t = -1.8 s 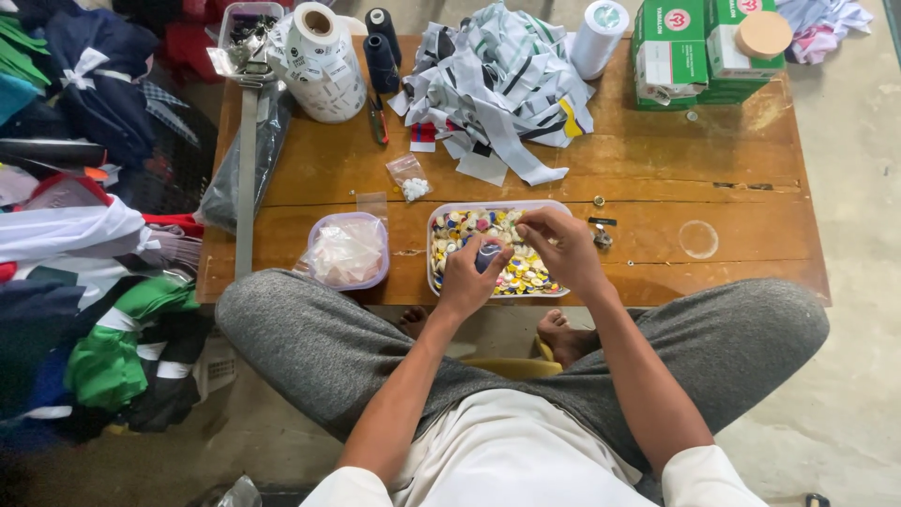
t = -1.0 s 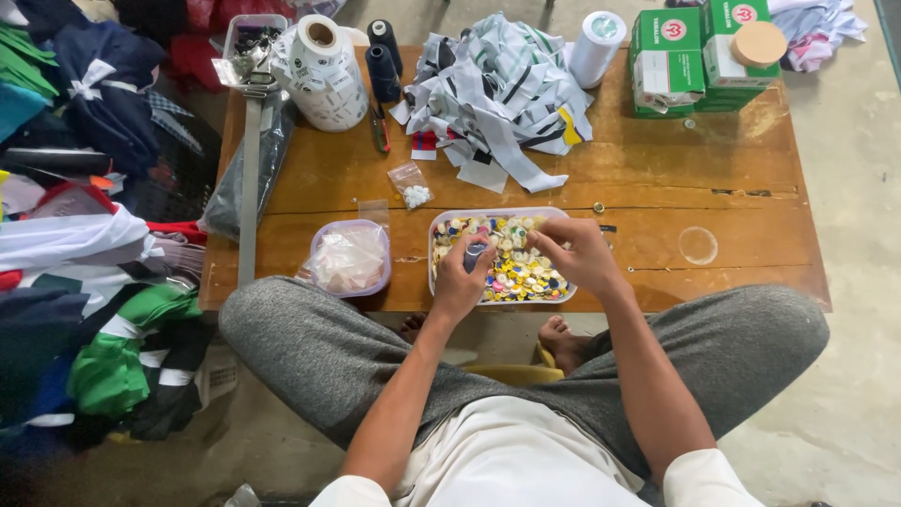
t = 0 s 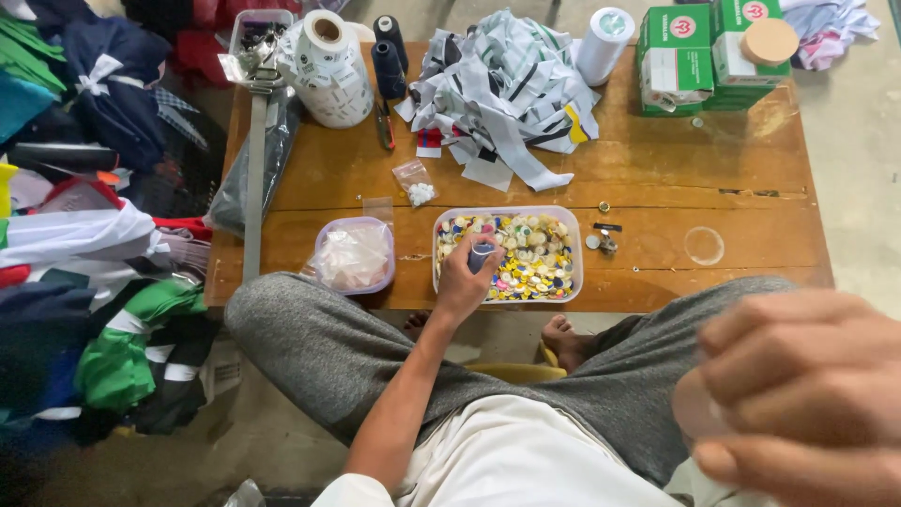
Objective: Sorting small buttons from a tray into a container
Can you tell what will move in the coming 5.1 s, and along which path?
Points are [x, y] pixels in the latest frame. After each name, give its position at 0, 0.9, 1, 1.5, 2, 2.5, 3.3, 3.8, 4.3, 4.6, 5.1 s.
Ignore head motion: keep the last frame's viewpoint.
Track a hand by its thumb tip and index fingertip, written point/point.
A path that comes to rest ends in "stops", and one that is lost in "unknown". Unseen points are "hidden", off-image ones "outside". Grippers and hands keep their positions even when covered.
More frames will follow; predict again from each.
small zip bag of blue buttons: [480, 255] [491, 242] [485, 238] [480, 239] [484, 244] [494, 257] [501, 262] stops
left hand: [503, 250]/[497, 248] [507, 254]/[493, 226] [501, 250]/[488, 228] [498, 249]/[485, 226] [505, 250]/[492, 228] [524, 255]/[510, 248] [530, 266]/[515, 256] [529, 265]/[516, 253] [526, 270]/[515, 247] [528, 270]/[514, 239] [519, 267]/[512, 245]
right hand: [784, 498]/[682, 414] [516, 249]/[512, 239] [525, 233]/[517, 225] [552, 250]/[531, 218] [543, 252]/[523, 223] [537, 242]/[530, 234] [521, 252]/[517, 245] stops

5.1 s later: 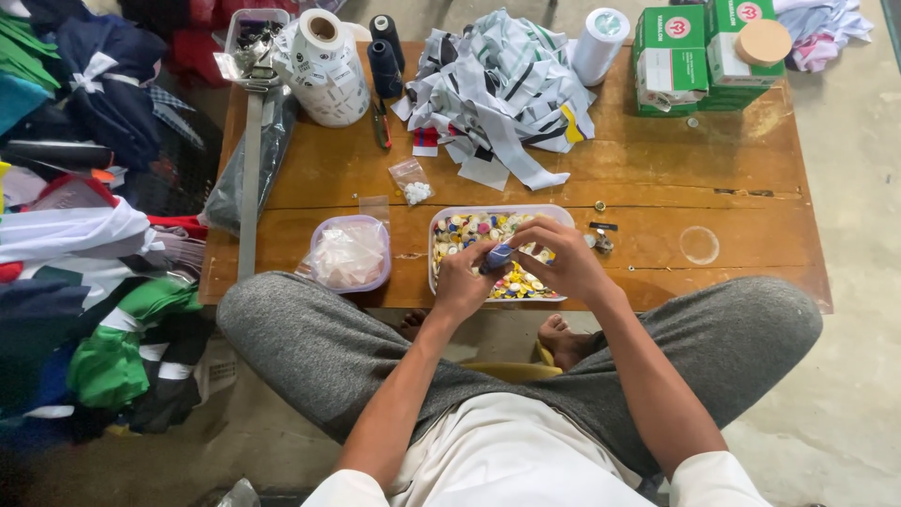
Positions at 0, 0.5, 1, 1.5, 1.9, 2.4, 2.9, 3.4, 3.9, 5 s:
small zip bag of blue buttons: [497, 258] [499, 259] [499, 259] [499, 259] [503, 257] [495, 255] [487, 252] [485, 253] [481, 248] [468, 244]
left hand: [511, 268]/[505, 246] [514, 273]/[503, 249] [515, 270]/[506, 249] [516, 269]/[507, 254] [520, 271]/[509, 253] [513, 260]/[505, 246] [508, 253]/[500, 240] [501, 247]/[496, 237] [497, 245]/[490, 234] [481, 236]/[476, 233]
right hand: [513, 254]/[509, 246] [514, 255]/[506, 244] [513, 258]/[504, 243] [518, 258]/[503, 246] [524, 253]/[506, 239] [520, 256]/[512, 231] [518, 265]/[511, 251] [534, 236]/[520, 225] [542, 242]/[524, 218] [505, 229]/[496, 217]

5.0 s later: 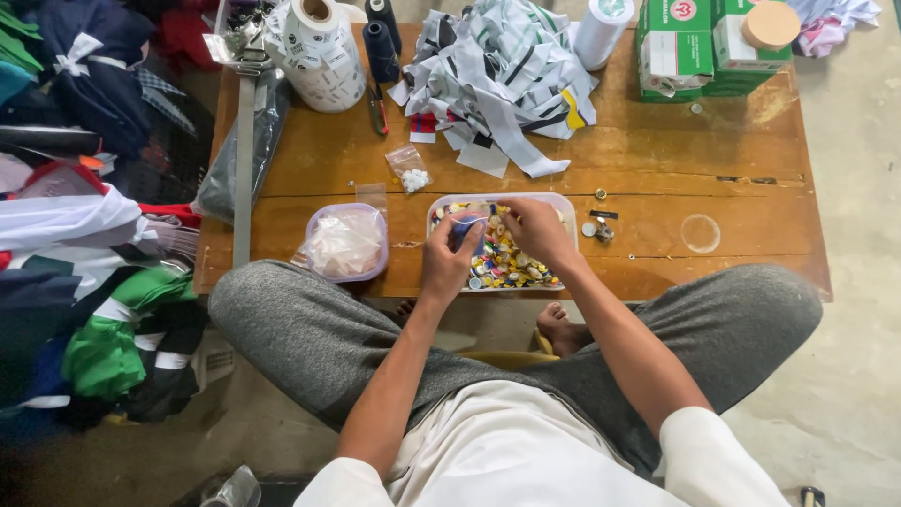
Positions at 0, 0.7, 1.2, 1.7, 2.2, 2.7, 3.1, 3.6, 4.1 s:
small zip bag of blue buttons: [469, 231] [468, 234] [485, 245] [496, 250] [501, 246] [499, 239] [492, 232] [476, 227] [474, 225]
left hand: [482, 223]/[477, 220] [481, 227]/[477, 219] [513, 246]/[500, 237] [518, 255]/[513, 242] [521, 264]/[512, 238] [518, 255]/[501, 235] [510, 247]/[491, 229] [495, 234]/[480, 220] [492, 231]/[481, 216]
right hand: [505, 216]/[497, 203] [489, 222]/[492, 215] [519, 223]/[517, 219] [512, 243]/[515, 239] [517, 243]/[515, 236] [537, 237]/[535, 216] [516, 260]/[510, 240] [529, 231]/[521, 218] [537, 222]/[524, 204]

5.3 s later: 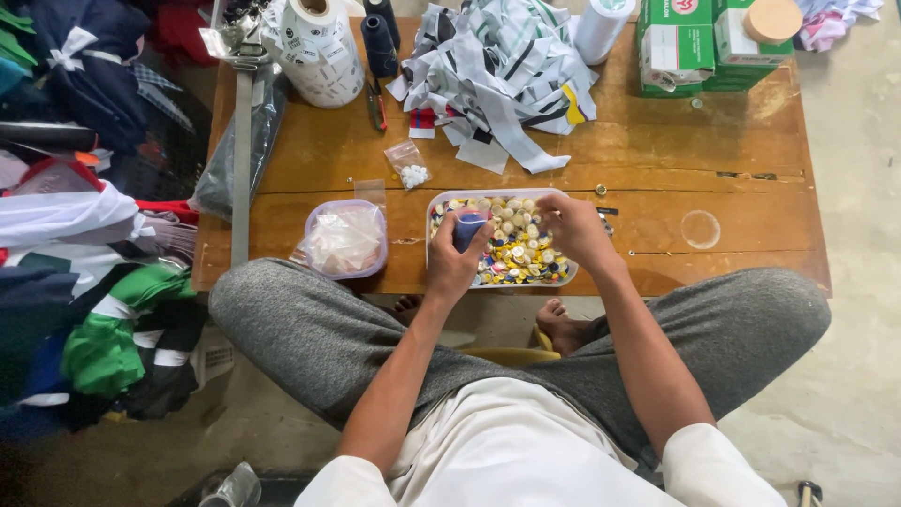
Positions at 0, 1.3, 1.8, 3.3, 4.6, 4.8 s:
small zip bag of blue buttons: [469, 230] [476, 234] [476, 233] [492, 243] stops
left hand: [494, 224]/[480, 218] [504, 231]/[485, 221] [506, 227]/[491, 221] [521, 246]/[503, 242] [522, 261]/[511, 231] [519, 254]/[511, 230]
right hand: [544, 220]/[537, 211] [531, 232]/[530, 222] [531, 205]/[531, 190] [510, 233]/[507, 222] stops

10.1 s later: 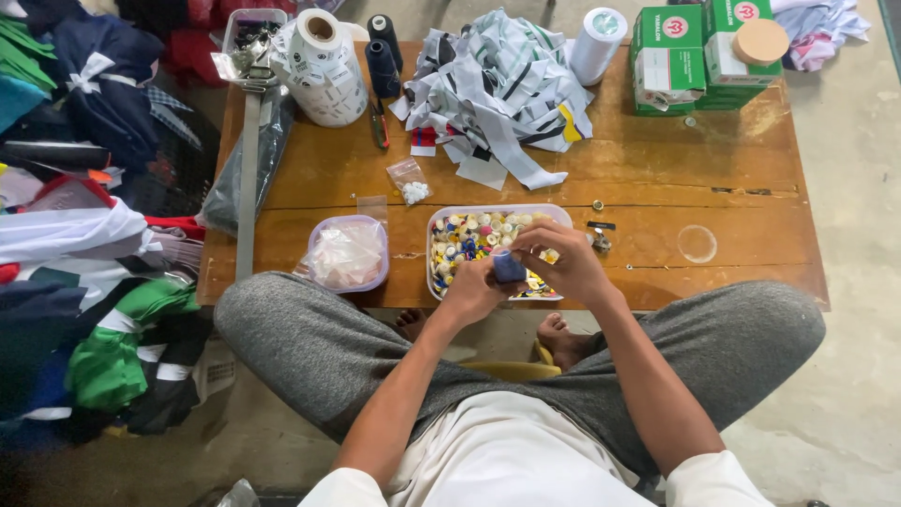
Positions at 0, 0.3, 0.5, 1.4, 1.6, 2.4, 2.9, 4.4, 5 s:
left hand: [528, 290]/[512, 280] [522, 285]/[504, 284] [512, 272]/[510, 266] [518, 276]/[514, 270] [520, 273]/[510, 263] [519, 272]/[507, 261] [517, 271]/[509, 263] [518, 269]/[516, 261] [521, 274]/[516, 260]

